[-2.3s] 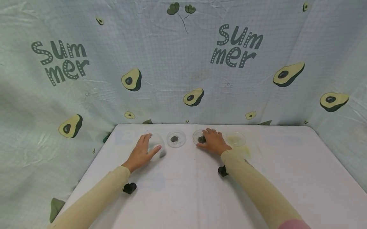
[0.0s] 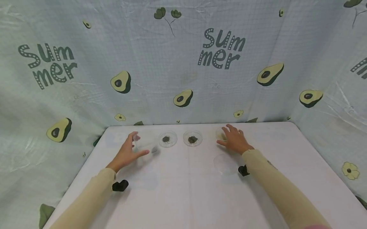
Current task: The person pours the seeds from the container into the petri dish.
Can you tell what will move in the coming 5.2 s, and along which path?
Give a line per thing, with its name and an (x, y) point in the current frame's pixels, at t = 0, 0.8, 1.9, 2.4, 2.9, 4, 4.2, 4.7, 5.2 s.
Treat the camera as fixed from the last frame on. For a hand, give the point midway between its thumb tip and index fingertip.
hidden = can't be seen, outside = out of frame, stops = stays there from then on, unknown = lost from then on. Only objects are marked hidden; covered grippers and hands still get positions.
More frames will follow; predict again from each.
clear plastic seed container: (146, 144) (154, 137) (165, 133) (170, 133) (173, 132) (184, 128) (186, 128) (192, 126) (197, 127)
left hand: (141, 141) (150, 135) (161, 131) (166, 131) (169, 130) (179, 126) (182, 125) (187, 125) (192, 125)

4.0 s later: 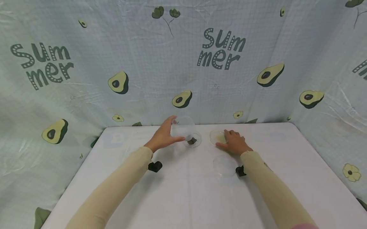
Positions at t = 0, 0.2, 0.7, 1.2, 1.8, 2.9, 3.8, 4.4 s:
clear plastic seed container: (183, 129) (185, 129) (191, 128) (196, 129) (200, 129) (205, 133) (205, 129) (207, 130)
left hand: (178, 127) (181, 127) (186, 126) (191, 127) (196, 126) (205, 130) (208, 126) (209, 125)

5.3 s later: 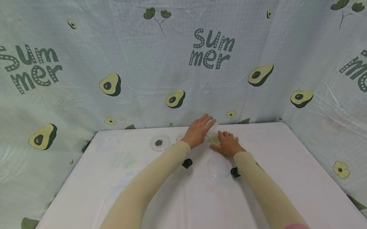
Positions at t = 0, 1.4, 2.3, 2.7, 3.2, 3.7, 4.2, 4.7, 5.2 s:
clear plastic seed container: (204, 130) (199, 125) (187, 129) (180, 129) (173, 130) (166, 131) (161, 131) (155, 135) (146, 138)
left hand: (207, 127) (201, 123) (186, 125) (178, 127) (169, 128) (163, 129) (156, 130) (149, 133) (140, 137)
right hand: (212, 138) (212, 135) (216, 137) (218, 139) (216, 141) (216, 142) (216, 142) (216, 147) (214, 155)

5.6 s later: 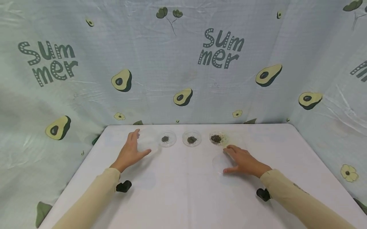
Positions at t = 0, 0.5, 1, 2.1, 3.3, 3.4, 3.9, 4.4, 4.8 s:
clear plastic seed container: (149, 142) (145, 146) stops
clear petri dish lid: (224, 165) (224, 166) (224, 166) (224, 153) (222, 150) (222, 149) (221, 146) (220, 143) (218, 141)
left hand: (143, 140) (139, 143) (138, 144) stops
right hand: (221, 161) (220, 165) (220, 166) (222, 152) (220, 150) (220, 149) (219, 147) (217, 144) (216, 142)

